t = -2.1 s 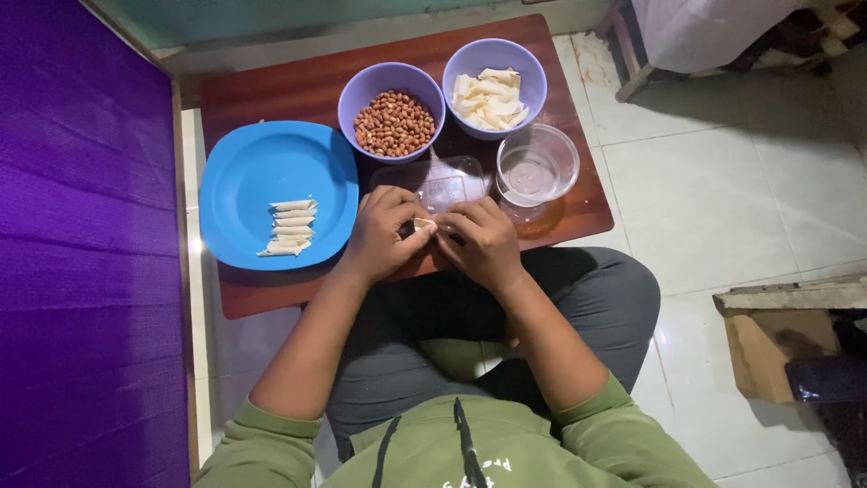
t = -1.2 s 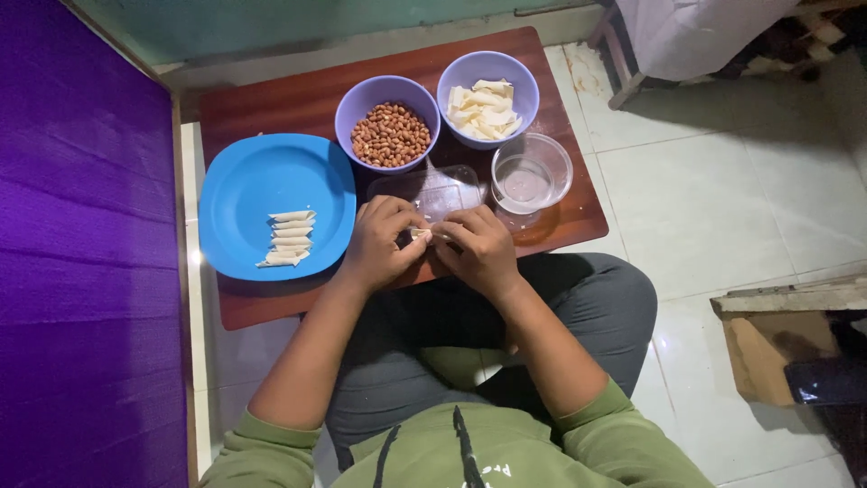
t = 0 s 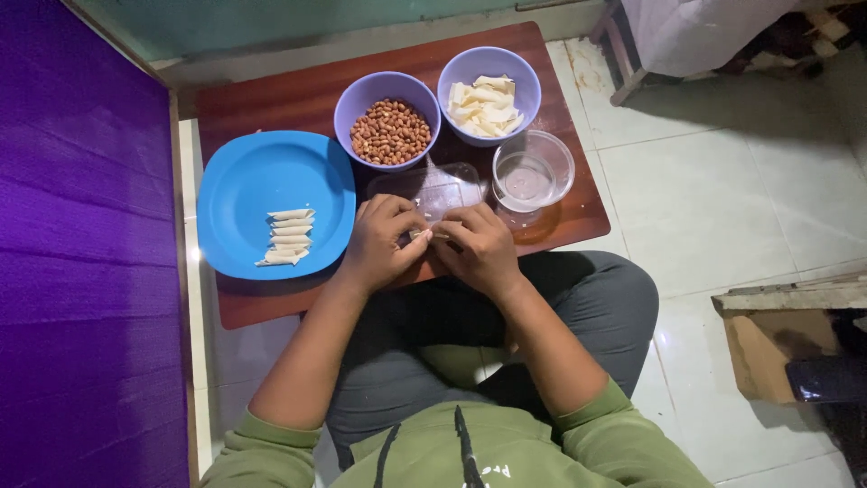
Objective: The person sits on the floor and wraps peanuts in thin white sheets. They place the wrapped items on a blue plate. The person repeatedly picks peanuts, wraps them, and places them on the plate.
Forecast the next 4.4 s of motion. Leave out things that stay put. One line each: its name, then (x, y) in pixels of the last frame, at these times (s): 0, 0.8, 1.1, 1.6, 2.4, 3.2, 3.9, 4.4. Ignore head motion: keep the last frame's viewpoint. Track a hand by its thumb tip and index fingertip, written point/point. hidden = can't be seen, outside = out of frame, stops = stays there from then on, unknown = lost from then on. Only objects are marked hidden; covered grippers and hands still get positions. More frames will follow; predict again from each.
white rolled peanut wrapper: (421, 235) (424, 234) (423, 235) (422, 233) (439, 233) (483, 203) (496, 211) (495, 216)
left hand: (431, 235)/(423, 232) (433, 237)/(424, 233) (432, 236)/(424, 234) (431, 236)/(425, 228) (432, 236)/(427, 229) (482, 212)/(481, 198) (494, 221)/(495, 207) (494, 226)/(495, 213)
right hand: (436, 235)/(437, 229) (438, 236)/(437, 230) (437, 237)/(437, 231) (438, 242)/(433, 222) (477, 230)/(487, 210) (518, 212)/(531, 195) (502, 248)/(503, 210) (508, 245)/(508, 212)

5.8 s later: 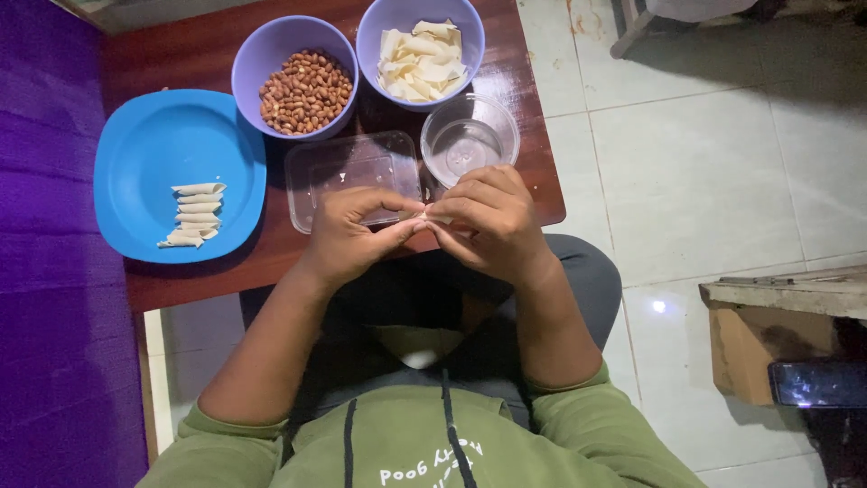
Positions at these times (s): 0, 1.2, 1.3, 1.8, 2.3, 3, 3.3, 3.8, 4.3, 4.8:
left hand: (420, 227)/(418, 213) (419, 227)/(424, 206) (423, 222)/(425, 199) (428, 221)/(416, 197) (427, 224)/(413, 187) (432, 218)/(416, 190) (429, 218)/(415, 187) (428, 222)/(420, 187) (426, 212)/(418, 198) (429, 216)/(420, 194)

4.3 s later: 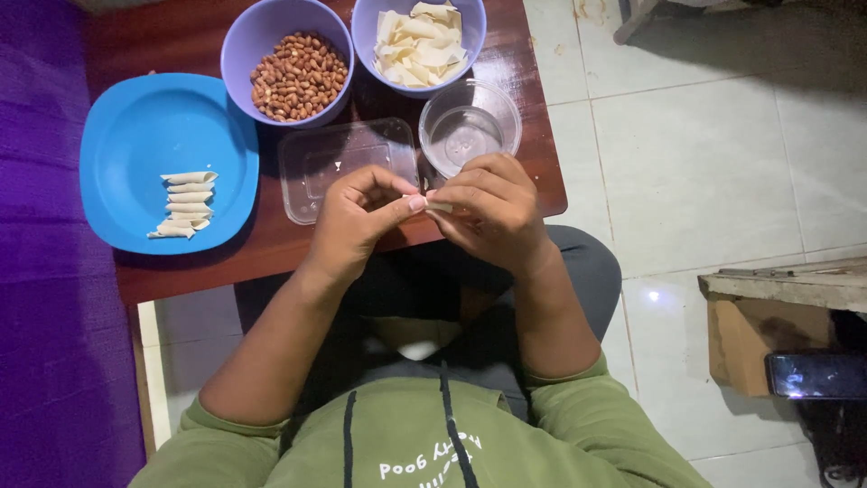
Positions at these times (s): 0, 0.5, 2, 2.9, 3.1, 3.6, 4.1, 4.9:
white rolled peanut wrapper: (427, 203) (425, 203) (432, 213) (425, 207) (422, 211) (418, 206) (374, 217) (207, 161)
left hand: (423, 204)/(414, 190) (426, 208)/(417, 185) (423, 217)/(424, 205) (425, 214)/(415, 186) (416, 213)/(403, 184) (419, 213)/(405, 189) (371, 220)/(363, 215) (172, 182)/(164, 159)
right hand: (429, 198)/(432, 200) (424, 200)/(431, 197) (427, 204)/(438, 205) (428, 213)/(434, 194) (421, 227)/(428, 198) (417, 222)/(426, 201) (379, 218)/(377, 207) (217, 165)/(202, 160)

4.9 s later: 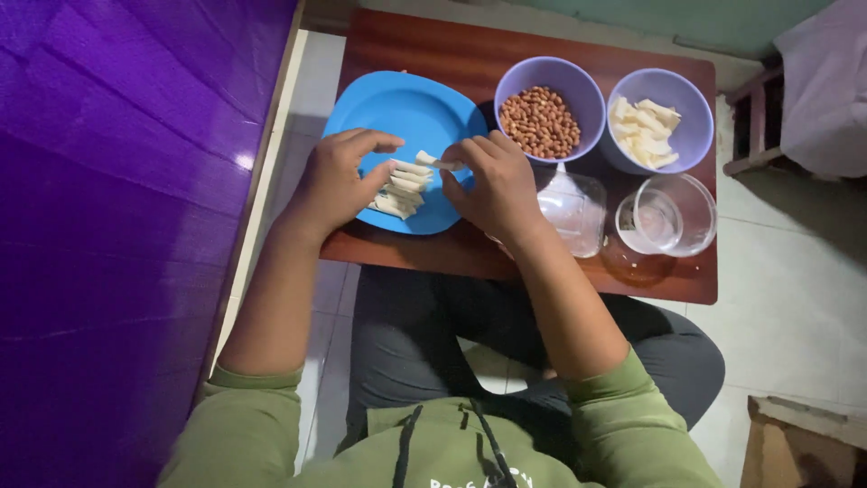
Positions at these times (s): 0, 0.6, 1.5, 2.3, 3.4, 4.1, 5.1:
white rolled peanut wrapper: (436, 161) (386, 141) (388, 142) (400, 159) stops
left hand: (388, 166)/(402, 147) (371, 141)/(377, 136) (371, 139)/(375, 138) (413, 160)/(423, 140) (497, 138)/(515, 85) (518, 134)/(503, 89) (515, 123)/(507, 91)
right hand: (444, 168)/(445, 161) (404, 146)/(400, 133) (406, 144)/(401, 141) (440, 197)/(431, 181) (532, 134)/(537, 116) (528, 117)/(530, 86) (527, 109)/(529, 93)

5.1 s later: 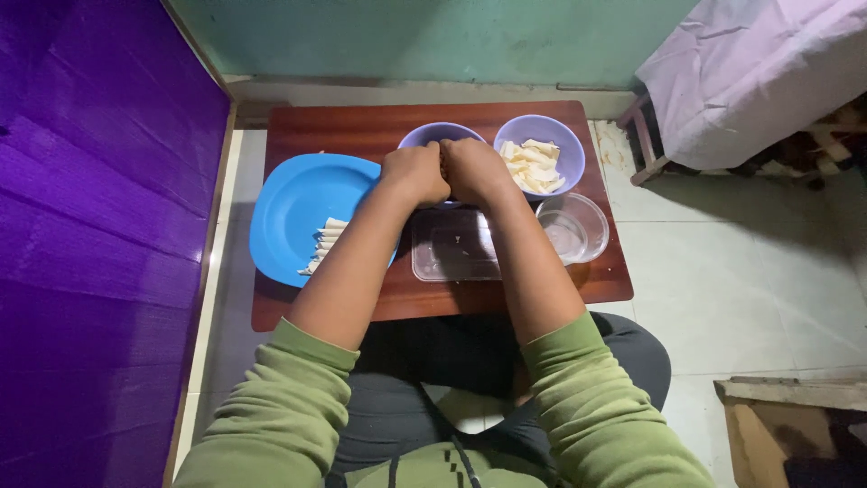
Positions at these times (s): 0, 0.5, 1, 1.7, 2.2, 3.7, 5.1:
left hand: (439, 183)/(428, 160) (439, 177)/(429, 159) (437, 175)/(431, 162) (421, 172)/(430, 171) (430, 190)/(430, 170) (419, 191)/(420, 185) (423, 190)/(431, 171)
right hand: (447, 170)/(446, 158) (446, 170)/(445, 152) (445, 168)/(443, 149) (449, 180)/(446, 166) (444, 192)/(457, 180) (451, 180)/(436, 178) (440, 195)/(446, 187)

